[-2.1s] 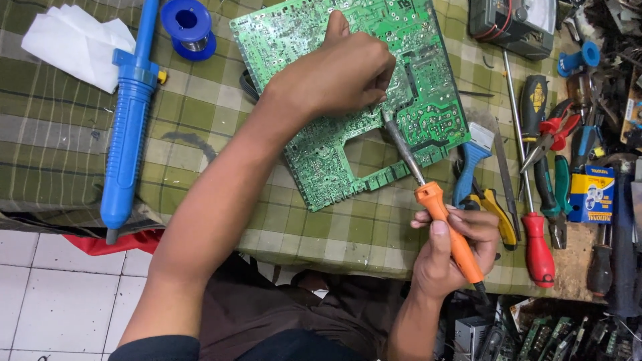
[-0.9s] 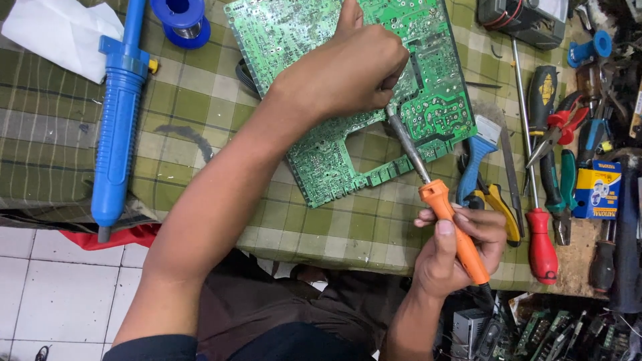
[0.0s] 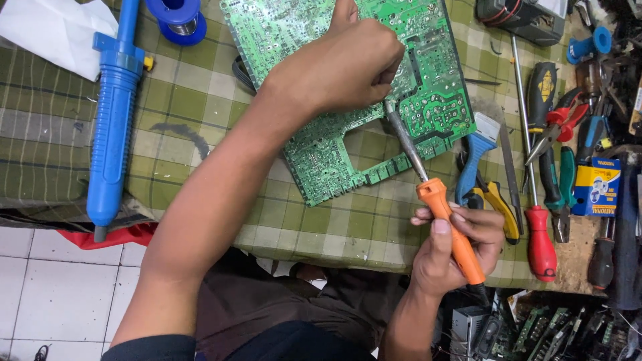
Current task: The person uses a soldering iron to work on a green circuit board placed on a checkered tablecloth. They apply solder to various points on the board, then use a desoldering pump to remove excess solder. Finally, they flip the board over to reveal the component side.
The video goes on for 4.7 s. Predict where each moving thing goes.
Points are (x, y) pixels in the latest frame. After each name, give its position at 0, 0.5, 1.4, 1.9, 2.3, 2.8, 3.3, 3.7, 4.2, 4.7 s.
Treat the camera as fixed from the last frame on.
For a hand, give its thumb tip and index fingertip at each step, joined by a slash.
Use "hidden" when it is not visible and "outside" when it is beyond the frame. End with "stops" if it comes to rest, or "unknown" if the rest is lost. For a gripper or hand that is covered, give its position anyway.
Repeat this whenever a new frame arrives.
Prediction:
orange-handled soldering iron: (435, 200) (435, 199) (435, 198) (436, 198) (435, 199) (438, 198) (453, 205) (484, 223) (495, 241) (492, 234)
blue spool of solder wire: (178, 16) (178, 16) (178, 16) (178, 16) (178, 16) (178, 16) (178, 16) outside outside (363, 223)
left hand: (378, 77)/(362, 84) (381, 78)/(364, 86) (382, 96)/(372, 94) (396, 81)/(378, 60) (392, 94)/(379, 70) (393, 90)/(379, 69) (385, 67)/(374, 47) outside outside (387, 237)/(367, 169)
right hand: (443, 221)/(455, 226) (443, 221)/(455, 226) (441, 219)/(455, 225) (443, 219)/(455, 225) (443, 219)/(455, 225) (445, 219)/(457, 225) (460, 227)/(473, 233) (494, 249)/(499, 252) (504, 265)/(507, 264) (498, 253)/(501, 248)

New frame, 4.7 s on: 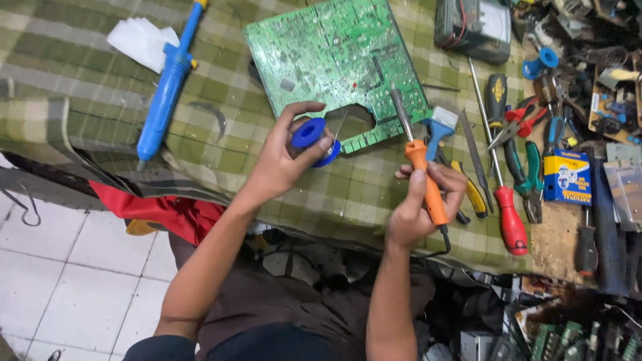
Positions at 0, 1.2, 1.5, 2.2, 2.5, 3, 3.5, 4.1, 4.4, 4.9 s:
orange-handled soldering iron: (418, 157) (404, 133) (400, 134) (370, 131) stops
blue spool of solder wire: (316, 140) (327, 155) (324, 84) (320, 103) (323, 106) (324, 105) (326, 104) (325, 104) (325, 104) (296, 78)
left hand: (329, 143)/(319, 102) (342, 178)/(336, 127) (333, 111)/(335, 71) (334, 92)/(323, 85) (329, 93)/(326, 85) (330, 95)/(326, 83) (331, 97)/(328, 81) (330, 97)/(327, 79) (331, 95)/(327, 81) (301, 65)/(300, 64)
right hand: (423, 171)/(429, 171) (380, 170)/(383, 167) (400, 165)/(398, 161) (389, 161)/(396, 165) (387, 160)/(395, 166) (386, 161)/(394, 167) (386, 161)/(394, 164) (387, 161)/(395, 165) (385, 161)/(393, 164) (390, 162)/(398, 164)

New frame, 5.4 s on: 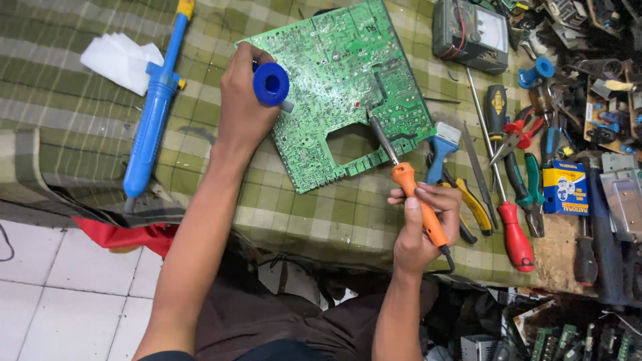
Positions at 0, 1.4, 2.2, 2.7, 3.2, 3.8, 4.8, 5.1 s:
orange-handled soldering iron: (406, 179) (443, 195) outside (635, 63) (628, 75) stops
blue spool of solder wire: (270, 85) (250, 129) (256, 128) (258, 125) (253, 124) (289, 86) (359, 59) (370, 72)
large green circuit board: (336, 95) (336, 95) (336, 95) (336, 95) (336, 95) (369, 110) stops
left hand: (286, 98)/(268, 70) (256, 132)/(252, 108) (272, 127)/(263, 108) (275, 125)/(262, 107) (265, 131)/(257, 107) (283, 91)/(288, 98) (369, 55)/(366, 37) (374, 69)/(380, 46)
right hand: (414, 198)/(418, 197) (461, 212)/(465, 209) outside outside (449, 72)/(449, 57) (467, 93)/(471, 99) (393, 118)/(391, 104) (450, 82)/(445, 71)

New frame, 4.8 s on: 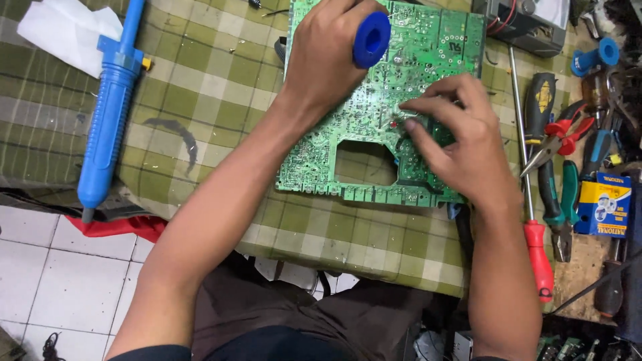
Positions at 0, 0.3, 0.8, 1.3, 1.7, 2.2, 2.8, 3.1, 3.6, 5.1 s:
blue spool of solder wire: (370, 40) (383, 61) (407, 117) (419, 111) (406, 105) (426, 126) (513, 97) (515, 107) stops
left hand: (385, 35)/(382, 10) (390, 56)/(399, 28) (448, 101)/(447, 83) (470, 149)/(459, 139) (467, 149)/(452, 141) (454, 129)/(458, 81) (386, 56)/(378, 36) (371, 53)/(366, 10) (404, 119)/(406, 45) (405, 112)/(405, 72)
right hand: (408, 125)/(407, 106) (490, 83)/(485, 68) (454, 107)/(477, 100) (493, 95)/(493, 101) (540, 77)/(543, 81) (457, 152)/(445, 114) (545, 80)/(528, 102) (550, 138)/(556, 132) (529, 181)/(543, 167) (506, 168)/(523, 158)

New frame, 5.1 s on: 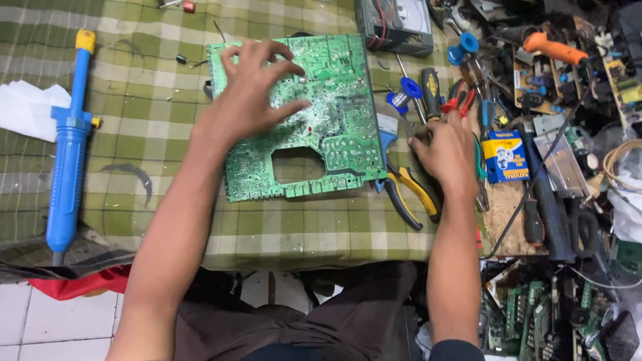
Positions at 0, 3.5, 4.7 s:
large green circuit board: (298, 115) (302, 115) (312, 123)
flat metal file: hidden (328, 165) (347, 183)
left hand: (309, 111)/(300, 82) (306, 85)/(277, 65) (271, 150)/(254, 131)
right hand: (411, 141)/(421, 131) (337, 192)/(335, 183) (351, 203)/(349, 195)

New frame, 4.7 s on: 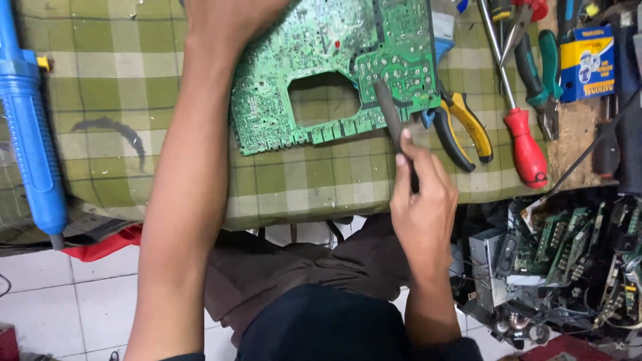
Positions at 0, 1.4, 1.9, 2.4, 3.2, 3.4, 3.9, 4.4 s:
large green circuit board: (326, 38) hidden hidden (329, 31) (322, 46) (324, 42) (389, 60) (440, 217)
flat metal file: (394, 128) (407, 124) (402, 109) (406, 121) (539, 99) (526, 97) hidden hidden
right hand: (399, 154)/(395, 143) (414, 154)/(411, 135) (411, 142)/(408, 123) (412, 154)/(410, 136) (477, 142)/(516, 115) (446, 146)/(463, 113) outside outside

